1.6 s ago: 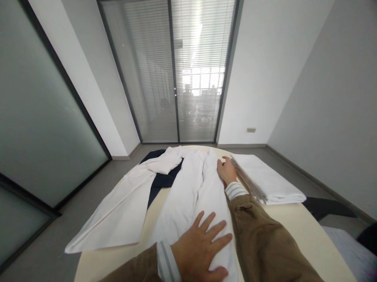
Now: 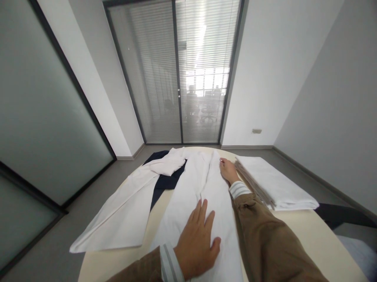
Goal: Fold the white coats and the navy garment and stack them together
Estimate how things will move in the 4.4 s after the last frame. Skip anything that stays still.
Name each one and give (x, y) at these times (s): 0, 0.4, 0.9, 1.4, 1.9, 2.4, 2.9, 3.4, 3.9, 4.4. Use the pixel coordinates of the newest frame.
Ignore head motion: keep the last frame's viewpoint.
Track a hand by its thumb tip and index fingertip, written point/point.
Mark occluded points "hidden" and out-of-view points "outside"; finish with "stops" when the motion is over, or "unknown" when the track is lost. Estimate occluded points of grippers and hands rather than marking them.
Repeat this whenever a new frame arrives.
white coat: (200, 197) (200, 196) (200, 196) (201, 202) (206, 222) (204, 232) stops
left hand: (218, 241)/(215, 213) (219, 241)/(217, 214) (217, 246)/(213, 212) (223, 246)/(218, 215) (232, 241)/(225, 213) outside outside outside outside outside
right hand: (221, 162)/(221, 158) (221, 162)/(219, 160) (222, 160)/(222, 157) (204, 175)/(213, 168) unknown

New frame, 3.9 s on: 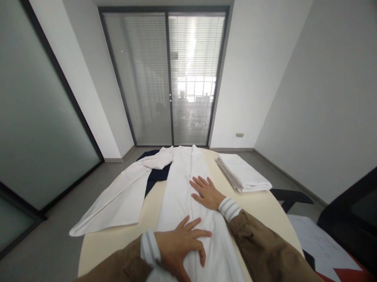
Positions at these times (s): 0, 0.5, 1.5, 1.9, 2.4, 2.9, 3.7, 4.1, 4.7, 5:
white coat: (188, 204) (188, 203) (193, 205) (196, 205) (195, 202) (195, 199) (196, 196) (196, 201) (195, 206) (195, 207)
left hand: outside/(204, 267) outside/(203, 277) (177, 191)/(178, 187) (175, 174)/(175, 168) (177, 171)/(174, 165) (178, 169)/(179, 171) (180, 169)/(184, 162) (181, 176)/(183, 170) (183, 180)/(182, 168) (186, 176)/(183, 168)
right hand: (192, 195)/(190, 182) (191, 217)/(183, 201) (200, 228)/(188, 216) (199, 211)/(193, 211) (205, 178)/(206, 171) (206, 171)/(205, 165) (206, 166)/(205, 156) (209, 169)/(209, 169) (199, 185)/(203, 169) (194, 192)/(203, 170)

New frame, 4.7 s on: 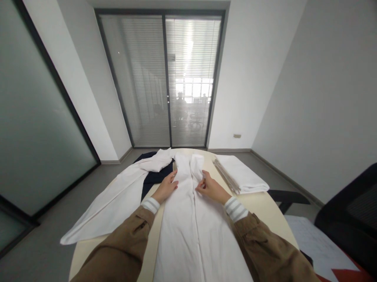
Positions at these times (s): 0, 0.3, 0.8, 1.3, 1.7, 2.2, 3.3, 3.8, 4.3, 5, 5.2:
white coat: (192, 210) (192, 211) (191, 212) (193, 211) (195, 210) (196, 220) (203, 223) stops
left hand: (180, 183)/(179, 170) (182, 178)/(179, 170) (182, 174)/(183, 172) (181, 172)/(182, 170) (175, 183)/(180, 180) (175, 219)/(184, 209) (177, 195)/(180, 200) (180, 200)/(175, 190) (180, 206)/(178, 194) (181, 220)/(185, 206) (180, 204)/(178, 190)
right hand: (197, 188)/(200, 172) (192, 195)/(200, 173) (191, 193)/(191, 179) (204, 173)/(204, 167) (210, 187)/(209, 183) (210, 219)/(201, 211) (214, 187)/(211, 185) unknown

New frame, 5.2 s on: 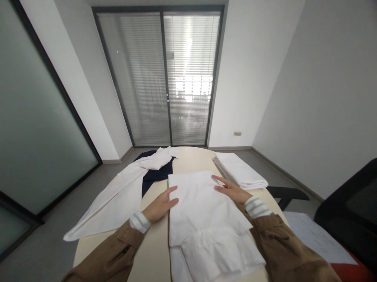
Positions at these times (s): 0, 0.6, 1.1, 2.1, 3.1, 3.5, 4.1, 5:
white coat: (203, 219) (202, 222) (198, 221) (194, 216) (192, 216) (192, 213) (194, 209) (195, 210)
left hand: (179, 200)/(177, 187) (178, 187)/(164, 174) (175, 174)/(176, 179) (172, 171)/(170, 168) (171, 172)/(168, 170) (170, 171)/(166, 169) (172, 177)/(168, 170) unknown
right hand: (216, 188)/(211, 177) (220, 203)/(216, 173) (211, 183)/(213, 168) (209, 177)/(208, 169) (210, 172)/(208, 172) (210, 171)/(209, 169) (209, 174)/(212, 165) (210, 188)/(214, 182)

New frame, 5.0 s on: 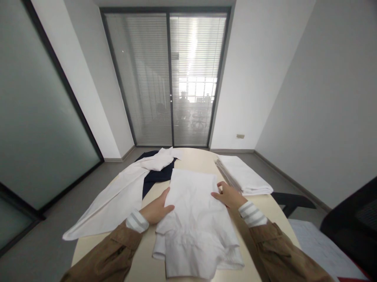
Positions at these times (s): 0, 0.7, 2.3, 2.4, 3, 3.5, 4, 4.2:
white coat: (196, 215) (194, 201) (193, 206) (193, 207) (194, 209) (195, 218) (195, 227) (195, 227)
right hand: (212, 193)/(216, 187) (210, 190)/(221, 203) unknown

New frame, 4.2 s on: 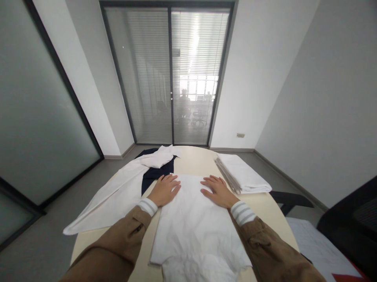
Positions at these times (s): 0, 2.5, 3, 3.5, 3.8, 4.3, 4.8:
white coat: (194, 222) (194, 222) (193, 223) (196, 219) (197, 212) (194, 203) (193, 194)
left hand: (180, 186)/(182, 183) (173, 172)/(173, 171) (170, 169)/(173, 172) unknown
right hand: (202, 191)/(200, 183) (216, 179)/(214, 175) (215, 177)/(211, 178) (212, 181)/(212, 178) (212, 178)/(214, 171) (210, 182)/(212, 177) (212, 184)/(212, 178)

